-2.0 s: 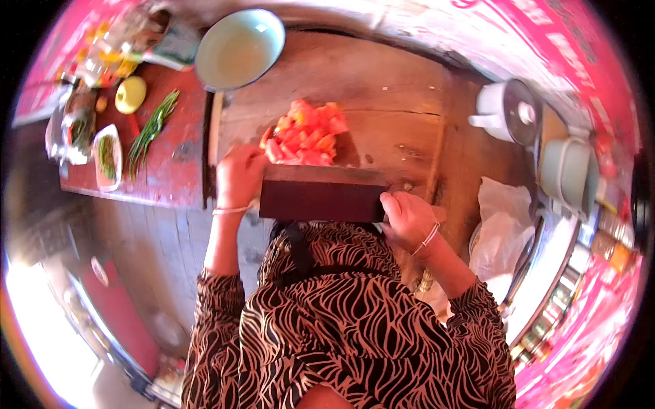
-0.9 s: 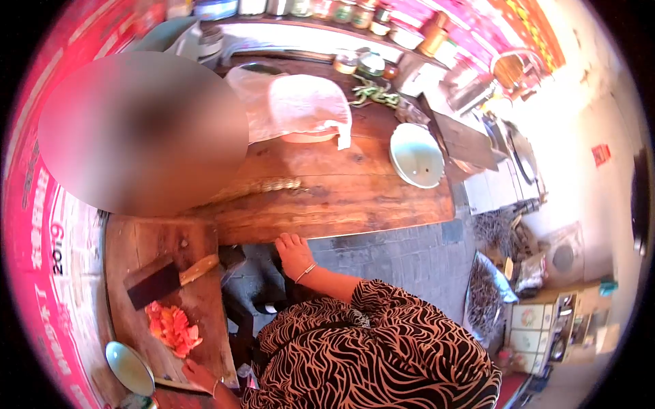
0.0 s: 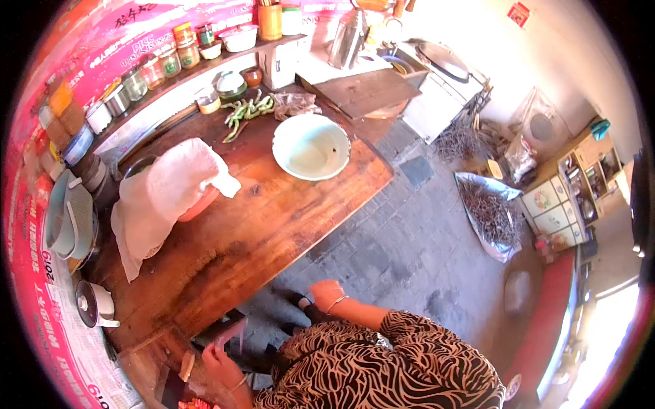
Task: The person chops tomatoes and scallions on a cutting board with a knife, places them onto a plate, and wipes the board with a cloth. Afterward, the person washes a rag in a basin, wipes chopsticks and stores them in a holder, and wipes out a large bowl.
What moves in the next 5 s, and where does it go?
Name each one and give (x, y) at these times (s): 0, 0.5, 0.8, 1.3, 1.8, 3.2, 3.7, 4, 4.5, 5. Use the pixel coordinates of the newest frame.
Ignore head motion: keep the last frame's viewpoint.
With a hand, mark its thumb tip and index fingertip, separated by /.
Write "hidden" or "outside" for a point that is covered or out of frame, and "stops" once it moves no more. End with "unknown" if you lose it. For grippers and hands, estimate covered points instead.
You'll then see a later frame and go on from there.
left hand: (217, 348)/(214, 346) (273, 317)/(270, 314) (316, 285)/(312, 281) (369, 231)/(366, 228) (393, 159)/(391, 155) (369, 84)/(363, 80) (363, 82)/(356, 77) (362, 81)/(355, 78) (362, 82)/(356, 77) (368, 83)/(363, 79)
right hand: (316, 297)/(317, 292) (369, 306)/(371, 303) (406, 291)/(407, 289) (421, 225)/(421, 222) (444, 201)/(443, 203) (411, 89)/(412, 91) (382, 58)/(382, 61) (371, 53)/(370, 55) (398, 68)/(397, 70) (419, 77)/(418, 78)

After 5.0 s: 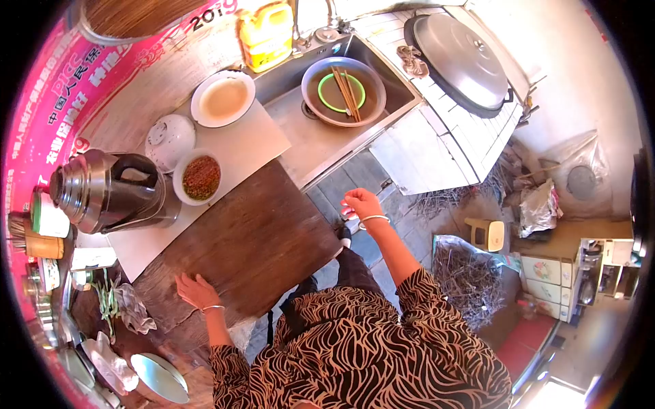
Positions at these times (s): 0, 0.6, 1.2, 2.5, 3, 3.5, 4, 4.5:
white plate with blue flowers: hidden hidden hidden hidden hidden (357, 83) (360, 101) (362, 103)
green bowl: (341, 92) (341, 92) (341, 92) (334, 90) (330, 93) (334, 76) (330, 93) (330, 93)
bunch of wooden chopsticks: (346, 93) (346, 93) (346, 93) (339, 83) (334, 85) (333, 63) stops
left hand: (196, 276)/(182, 272) (308, 206)/(301, 196) (299, 167)/(294, 155) (329, 104)/(320, 106) (326, 104)/(319, 110) (332, 93)/(322, 90) (345, 114)/(342, 116) (338, 128)/(339, 129)
right hand: (345, 198)/(345, 197) (388, 134)/(386, 135) (361, 103)/(368, 101) (360, 82)/(356, 94) (351, 96)/(353, 96) (371, 81)/(375, 81) (375, 90)/(378, 94) (373, 90)/(373, 93)

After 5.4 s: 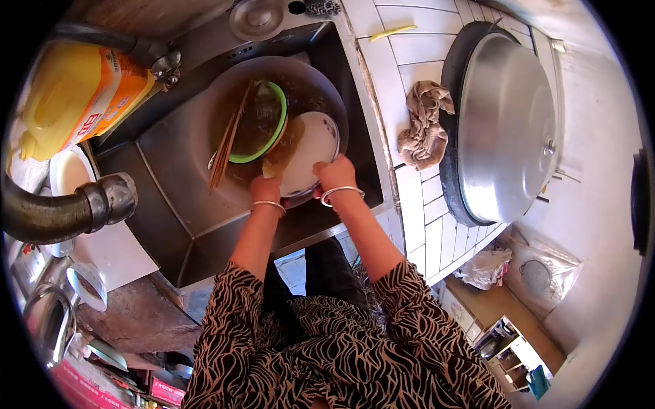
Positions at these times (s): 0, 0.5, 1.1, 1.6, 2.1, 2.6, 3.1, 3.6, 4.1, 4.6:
white plate with blue flowers: (304, 154) (310, 172) (296, 189) (267, 196) (253, 214) (235, 255) (212, 331) outside outside outside
brown dishcloth: (425, 124) (425, 124) (425, 124) (423, 112) (448, 142) (454, 163) outside outside (236, 399) (175, 387)
left hand: (284, 171)/(281, 172) (280, 172)/(281, 178) (264, 197)/(266, 181) (231, 202)/(223, 179) (212, 227)/(199, 196) (196, 272)/(173, 248) (172, 331)/(146, 318) outside outside/(130, 400) (102, 408)/(81, 382)
right hand: (314, 167)/(317, 171) (334, 189)/(335, 186) (337, 188)/(340, 192) (408, 131)/(421, 117) (475, 150)/(468, 139) (513, 152)/(500, 144) unknown

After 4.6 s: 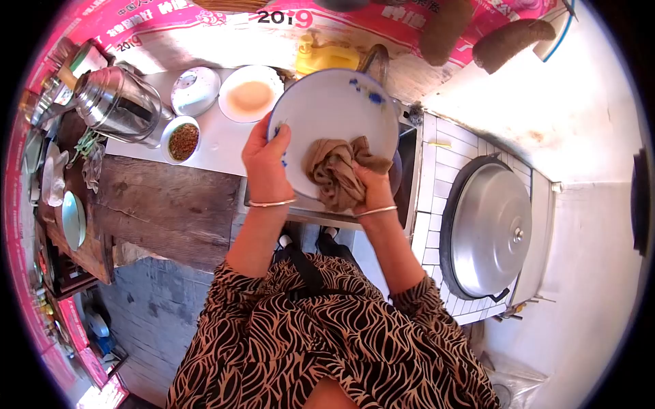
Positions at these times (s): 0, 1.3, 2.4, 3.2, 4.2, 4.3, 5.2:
white plate with blue flowers: (333, 135) (257, 271) (116, 323) (79, 312) (66, 306) (65, 303) (55, 278)
brown dishcloth: (340, 172) (282, 250) (129, 340) (68, 325) (63, 313) (63, 312) (37, 264)
left hand: (284, 126)/(279, 111) (218, 262)/(226, 245) (111, 346)/(109, 338) (78, 333)/(78, 328) (65, 320)/(65, 316) (65, 318)/(65, 314) (53, 282)/(55, 279)
right hand: (352, 162)/(352, 146) (280, 240)/(270, 234) (130, 327)/(126, 318) (74, 317)/(71, 311) (73, 317)/(69, 318) (74, 316)/(71, 317) (41, 270)/(41, 265)

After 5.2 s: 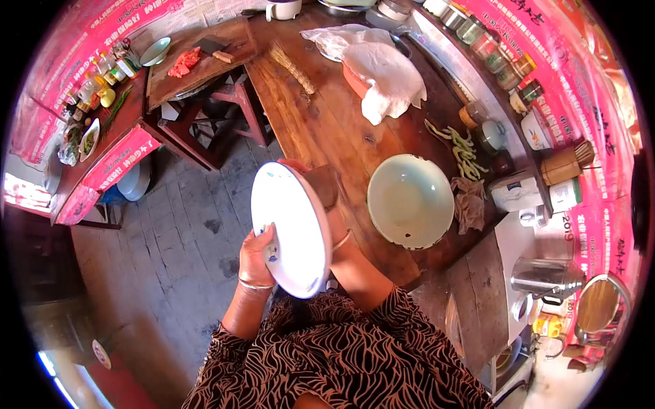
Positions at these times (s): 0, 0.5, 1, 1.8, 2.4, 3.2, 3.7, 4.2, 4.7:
cleaver with wooden handle: (213, 47) (213, 47) (213, 47) (213, 47) (209, 46) (212, 49) (198, 60) (170, 60) (163, 66)
chopped tomatoes: (185, 62) (185, 62) (185, 62) (185, 62) (185, 62) (185, 62) (186, 58) (161, 60) (146, 79)
white plate with blue flowers: (291, 229) (251, 212) (202, 149) (152, 105) (152, 91) stops
brown dishcloth: (321, 186) (315, 136) (312, 110) hidden hidden hidden hidden hidden hidden
left hand: (269, 227)/(275, 218) (206, 199)/(213, 196) (169, 144)/(174, 141) (135, 109)/(136, 110) (136, 98)/(137, 98) (183, 59)/(166, 58) (192, 48)/(181, 49) (162, 55)/(152, 57) (148, 76)/(139, 75)
right hand: (294, 193)/(288, 170) (233, 207)/(221, 192) (314, 98)/(314, 94) (220, 63)/(220, 48) (214, 63)/(214, 48) (218, 54)/(219, 58) (202, 67)/(205, 68) (175, 65)/(179, 64) (170, 70)/(175, 70)

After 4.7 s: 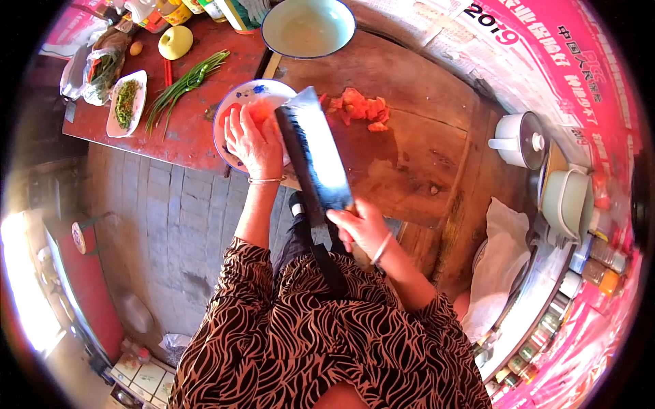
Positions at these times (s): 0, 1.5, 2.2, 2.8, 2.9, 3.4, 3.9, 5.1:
cleaver with wooden handle: (317, 158) (356, 141) (325, 133) (378, 150) (401, 155) (464, 174) (447, 161) (421, 155)
chopped tomatoes: (262, 118) (259, 124) (259, 124) (274, 124) (298, 126) (423, 121) (416, 114) (416, 114)
white plate with blue flowers: (259, 125) (259, 125) (259, 125) (274, 127) (298, 128) (424, 119) (423, 113) (423, 113)
left hand: (270, 120)/(248, 104) (343, 101)/(335, 81) (228, 118)/(219, 107) (248, 155)/(247, 146) (270, 155)/(267, 147) (401, 130)/(397, 128) (193, 79)/(192, 74) (198, 79)/(199, 74)
right hand: (331, 215)/(339, 217) (362, 192)/(366, 192) (341, 193)/(342, 186) (387, 210)/(390, 217) (402, 214)/(402, 219) (450, 224)/(448, 230) (438, 214)/(438, 230) (411, 212)/(413, 228)

